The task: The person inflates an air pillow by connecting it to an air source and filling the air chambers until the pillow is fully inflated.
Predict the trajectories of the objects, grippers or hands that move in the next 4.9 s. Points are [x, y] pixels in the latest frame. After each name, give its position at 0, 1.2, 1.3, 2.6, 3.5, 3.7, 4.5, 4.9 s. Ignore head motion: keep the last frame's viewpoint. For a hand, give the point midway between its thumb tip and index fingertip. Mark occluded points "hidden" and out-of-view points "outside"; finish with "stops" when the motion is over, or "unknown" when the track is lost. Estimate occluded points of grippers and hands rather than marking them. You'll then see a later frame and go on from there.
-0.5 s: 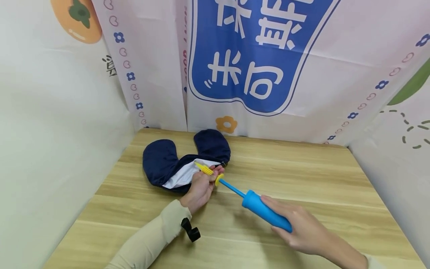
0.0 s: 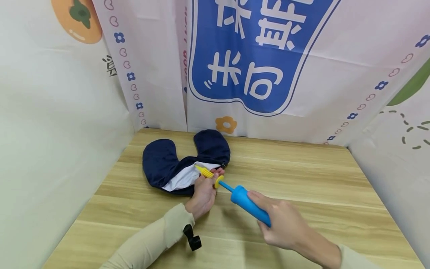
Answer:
blue hand pump with yellow nozzle: [240, 197] [244, 197] [239, 195] [231, 192] [247, 198] [235, 192] [260, 202] [231, 188]
right hand: [246, 205] [250, 206] [245, 203] [237, 200] [253, 207] [240, 200] [268, 211] [238, 199]

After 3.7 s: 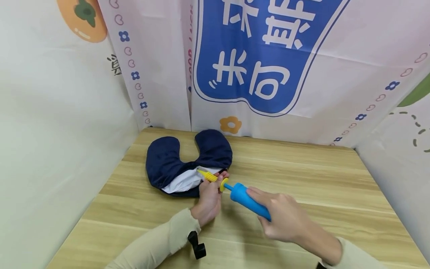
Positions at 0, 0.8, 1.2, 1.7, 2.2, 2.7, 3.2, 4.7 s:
blue hand pump with yellow nozzle: [240, 194] [265, 204] [236, 190] [259, 202] [248, 197] [243, 196] [259, 201] [238, 192]
right hand: [245, 202] [274, 214] [243, 201] [268, 213] [253, 208] [249, 206] [267, 213] [244, 202]

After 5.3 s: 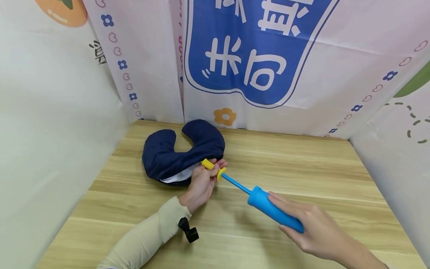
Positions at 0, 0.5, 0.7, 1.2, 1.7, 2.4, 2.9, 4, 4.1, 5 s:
blue hand pump with yellow nozzle: [257, 197] [237, 186] [227, 185] [259, 198] [229, 186] [263, 203] [229, 188] [231, 187] [231, 187] [238, 186]
left hand: [211, 161] [210, 163] [210, 167] [209, 160] [211, 168] [213, 164] [212, 170] [213, 168] [213, 168] [214, 165]
right hand: [266, 210] [245, 200] [232, 194] [270, 212] [235, 197] [273, 215] [234, 199] [237, 198] [236, 198] [245, 200]

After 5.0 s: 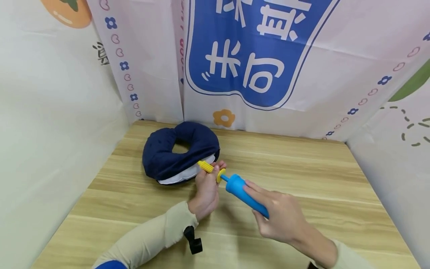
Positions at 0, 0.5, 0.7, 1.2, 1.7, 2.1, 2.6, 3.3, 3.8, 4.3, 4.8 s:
blue hand pump with yellow nozzle: [236, 185] [245, 190] [261, 198] [234, 188] [254, 197] [252, 192] [232, 183] [234, 183] [231, 187] [233, 184] [238, 183]
left hand: [213, 164] [213, 162] [213, 162] [217, 168] [216, 165] [215, 163] [216, 166] [193, 165] [195, 161] stops
right hand: [243, 199] [252, 202] [271, 211] [240, 199] [265, 210] [260, 205] [235, 192] [238, 193] [230, 191] [220, 181] [218, 176]

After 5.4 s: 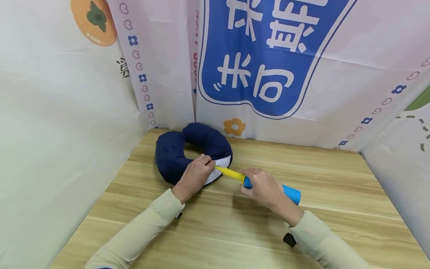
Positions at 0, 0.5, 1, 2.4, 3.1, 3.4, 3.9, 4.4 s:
blue hand pump with yellow nozzle: [259, 185] [302, 182] [306, 181] [296, 180] stops
right hand: [234, 179] [271, 174] [280, 174] [272, 174] [272, 172] [268, 168] [245, 169] [223, 173]

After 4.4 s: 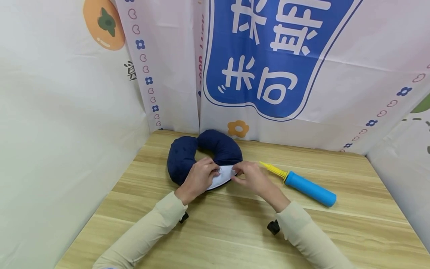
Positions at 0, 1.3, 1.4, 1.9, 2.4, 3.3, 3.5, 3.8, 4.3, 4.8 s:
left hand: [214, 171] [214, 171] [214, 172] [213, 173] [211, 173] [209, 168] [207, 166] [208, 166] [211, 168] [214, 176]
right hand: [226, 174] [213, 175] [213, 175] [213, 176] [214, 176] [214, 174] [214, 173] [214, 174] [215, 173] [235, 174]

